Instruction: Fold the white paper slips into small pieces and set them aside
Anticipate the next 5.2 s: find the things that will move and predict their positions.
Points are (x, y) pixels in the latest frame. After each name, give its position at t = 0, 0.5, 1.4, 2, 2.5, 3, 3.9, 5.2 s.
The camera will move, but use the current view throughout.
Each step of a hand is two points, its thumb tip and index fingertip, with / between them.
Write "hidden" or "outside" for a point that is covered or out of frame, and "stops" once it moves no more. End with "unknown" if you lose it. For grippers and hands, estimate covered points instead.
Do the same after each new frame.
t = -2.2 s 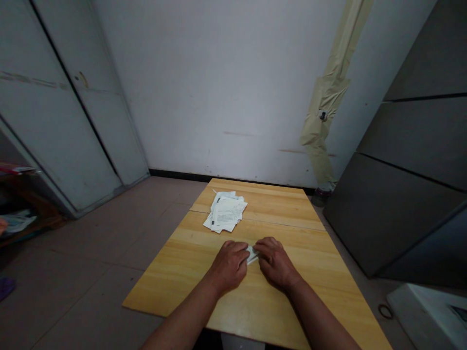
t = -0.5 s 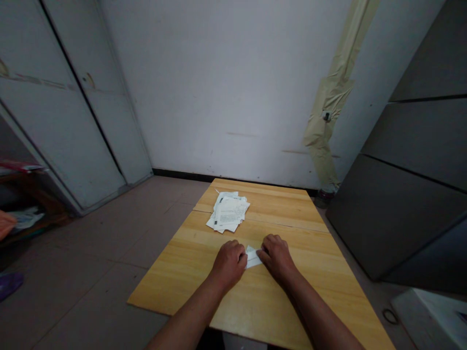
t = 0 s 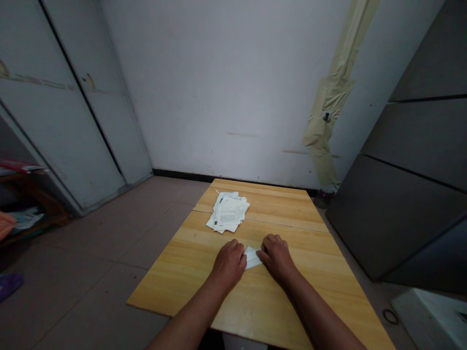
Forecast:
folded white paper slip: (252, 258) (254, 257) (249, 259) (248, 258) (256, 258) (253, 257) (264, 222) (265, 221)
left hand: (241, 255)/(243, 260) (245, 257)/(250, 263) (244, 264)/(245, 267) (241, 265)/(245, 268) (249, 257)/(254, 257) (246, 256)/(254, 252) (257, 222)/(262, 226) (258, 221)/(260, 226)
right hand: (261, 251)/(264, 253) (263, 251)/(263, 252) (262, 256)/(255, 256) (259, 258)/(255, 253) (267, 258)/(259, 251) (267, 247)/(263, 238) (270, 223)/(269, 226) (272, 223)/(273, 227)

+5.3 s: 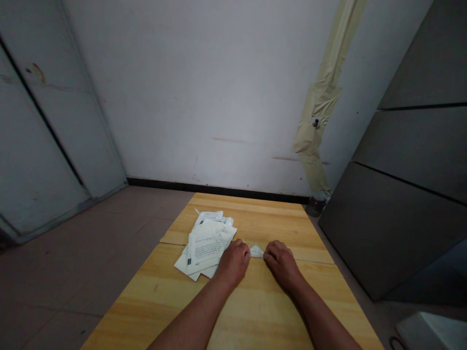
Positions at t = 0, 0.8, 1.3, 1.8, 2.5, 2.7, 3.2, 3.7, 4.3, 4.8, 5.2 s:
folded white paper slip: (256, 252) (255, 252) (256, 252) (259, 253) (256, 250) (257, 251) (256, 249) (256, 248) (256, 247) (258, 242) (251, 242)
left hand: (247, 252)/(249, 258) (244, 250)/(250, 247) (243, 246)/(247, 245) (248, 251)/(251, 254) (250, 254)/(251, 260) (250, 255)/(251, 259) (249, 257)/(252, 259) (246, 254)/(251, 251) (247, 253)/(249, 247) (247, 252)/(251, 238) (255, 248)/(254, 237)
right hand: (266, 253)/(266, 260) (268, 252)/(268, 257) (270, 253)/(268, 257) (272, 256)/(267, 254) (259, 257)/(257, 261) (265, 257)/(263, 265) (267, 256)/(260, 250) (263, 253)/(262, 255) (266, 251)/(265, 257) (270, 248)/(266, 253) (260, 251)/(259, 258)

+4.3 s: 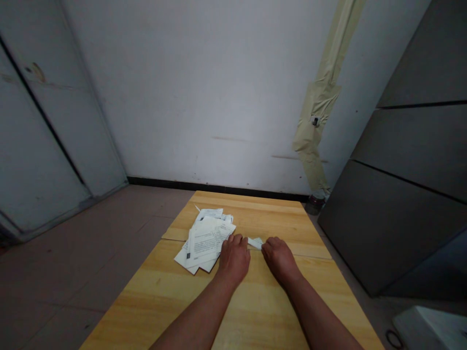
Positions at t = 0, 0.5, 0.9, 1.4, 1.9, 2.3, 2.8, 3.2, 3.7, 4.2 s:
left hand: (246, 249)/(248, 244) (246, 248)/(251, 234) (254, 244)/(253, 234) (251, 246)/(253, 231) (252, 249)/(257, 234) (253, 249)/(258, 236) (253, 249)/(258, 240) (255, 248)/(258, 243) (252, 246)/(255, 241) (252, 250)/(260, 242)
right hand: (265, 247)/(264, 253) (269, 244)/(265, 249) (259, 247)/(258, 254) (258, 248)/(256, 251) (259, 250)/(256, 246) (259, 250)/(256, 249) stops

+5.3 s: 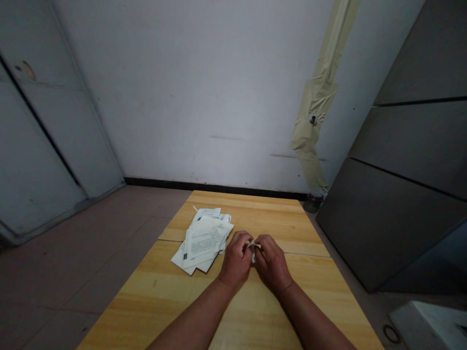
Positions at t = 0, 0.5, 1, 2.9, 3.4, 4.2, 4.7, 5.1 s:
left hand: (247, 248)/(254, 244) (253, 250)/(253, 244) (255, 248)/(257, 245) (252, 247)/(257, 240) (249, 249)/(252, 241) (255, 247)/(256, 245) (255, 244)/(258, 245) (256, 249)/(255, 237)

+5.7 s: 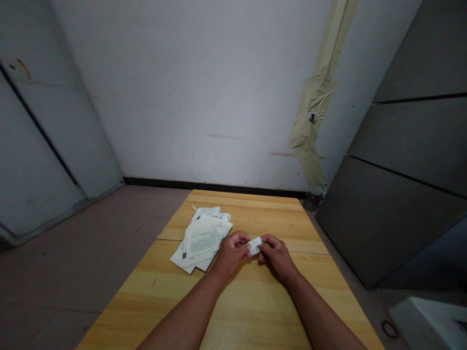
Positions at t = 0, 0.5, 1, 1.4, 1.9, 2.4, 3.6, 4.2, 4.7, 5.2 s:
left hand: (253, 246)/(249, 244) (255, 245)/(251, 241) (255, 245)/(252, 243) (252, 246)/(249, 244) (256, 245)/(252, 244) (256, 246)/(251, 248) (256, 248)/(251, 246) (248, 245)/(247, 235) (248, 251)/(254, 245) (250, 252)/(254, 258)
right hand: (257, 243)/(258, 247) (257, 243)/(258, 247) (256, 245)/(258, 247) (254, 247)/(257, 247) (255, 248)/(257, 248) (254, 247)/(257, 249) (256, 242)/(261, 245) (257, 248)/(260, 255) (259, 243)/(262, 252) (260, 250)/(265, 259)

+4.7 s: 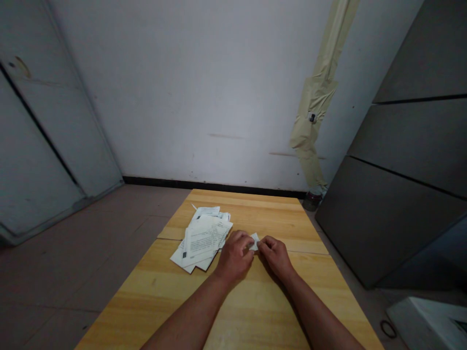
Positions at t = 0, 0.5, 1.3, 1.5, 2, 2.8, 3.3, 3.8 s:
left hand: (248, 251)/(254, 245) (250, 252)/(254, 257) (248, 250)/(252, 255) (246, 249)/(250, 254) (245, 248)/(248, 252) (246, 246)/(247, 251) (247, 247)/(253, 246) (249, 246)/(254, 250)

